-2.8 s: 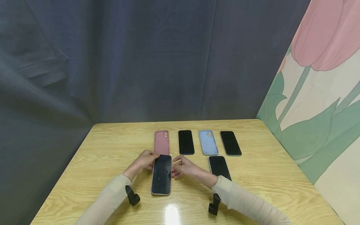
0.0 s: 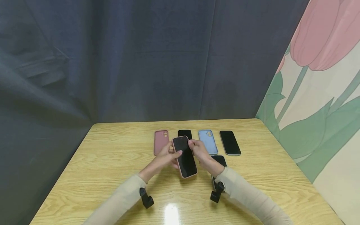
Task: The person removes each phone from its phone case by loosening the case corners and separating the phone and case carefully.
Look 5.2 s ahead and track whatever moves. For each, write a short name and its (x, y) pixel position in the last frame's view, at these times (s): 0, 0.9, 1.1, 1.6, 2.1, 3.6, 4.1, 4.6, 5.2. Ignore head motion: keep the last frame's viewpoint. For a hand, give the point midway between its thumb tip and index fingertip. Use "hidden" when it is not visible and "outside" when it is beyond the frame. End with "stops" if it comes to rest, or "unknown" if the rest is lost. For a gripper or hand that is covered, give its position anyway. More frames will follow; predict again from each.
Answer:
right hand: (192, 144) (196, 147) (196, 147) (195, 147) (196, 148) (193, 145) (193, 146) (193, 151) (195, 156)

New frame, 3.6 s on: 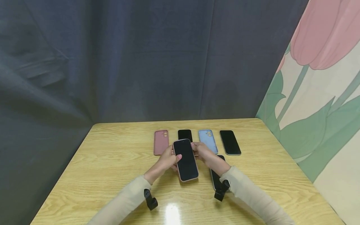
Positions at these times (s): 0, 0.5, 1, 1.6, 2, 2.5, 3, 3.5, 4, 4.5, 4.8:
black-screen smartphone: (186, 160) (185, 159) (181, 155) (182, 152) (184, 152) (184, 151) (181, 152) (181, 154) (181, 157) stops
pink phone case: (186, 161) (185, 160) (181, 155) (182, 153) (184, 152) (184, 152) (181, 153) (181, 155) (181, 157) stops
left hand: (185, 152) (183, 150) (180, 147) (180, 147) (182, 146) (181, 147) (179, 147) (179, 148) stops
right hand: (193, 145) (193, 146) (193, 151) (194, 156) (197, 154) (197, 154) (197, 156) (195, 150) (194, 153) stops

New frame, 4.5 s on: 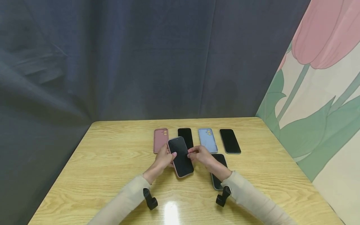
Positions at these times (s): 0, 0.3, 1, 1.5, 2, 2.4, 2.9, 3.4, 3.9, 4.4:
black-screen smartphone: (181, 157) (180, 157) (179, 158) (181, 158) (183, 160) (182, 161) (181, 162) (183, 161) (186, 161) (189, 161)
pink phone case: (181, 157) (180, 158) (178, 158) (180, 159) (182, 161) (181, 162) (180, 164) (175, 165) (172, 167) (169, 167)
left hand: (179, 149) (179, 149) (177, 151) (179, 152) (180, 155) (180, 155) (179, 157) (177, 158) (171, 160) (168, 161)

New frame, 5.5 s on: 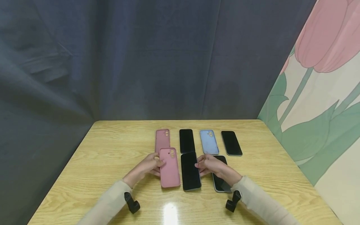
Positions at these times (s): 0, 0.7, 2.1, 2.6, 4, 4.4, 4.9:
pink phone case: (169, 167) (170, 168) (169, 169) (168, 169) (165, 172) stops
left hand: (168, 161) (169, 160) (169, 162) (168, 161) (164, 164) (160, 162) (157, 162)

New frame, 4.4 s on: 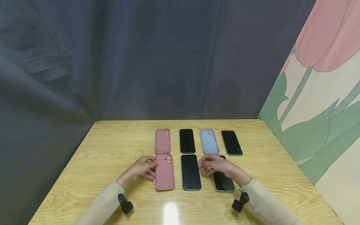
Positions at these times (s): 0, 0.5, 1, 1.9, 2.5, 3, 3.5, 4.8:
left hand: (160, 162) (157, 162) (156, 162) (161, 160) (166, 160) (168, 160) (170, 161) (172, 164)
right hand: (205, 164) (206, 164) (207, 164) (216, 160) (225, 159) (226, 164) (227, 163) (224, 154)

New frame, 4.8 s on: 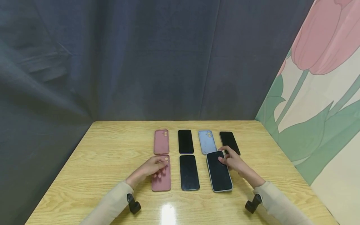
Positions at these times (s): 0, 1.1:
smartphone in a pale blue case: (219, 171) (208, 164)
left hand: (171, 164) (178, 156)
right hand: (223, 154) (213, 146)

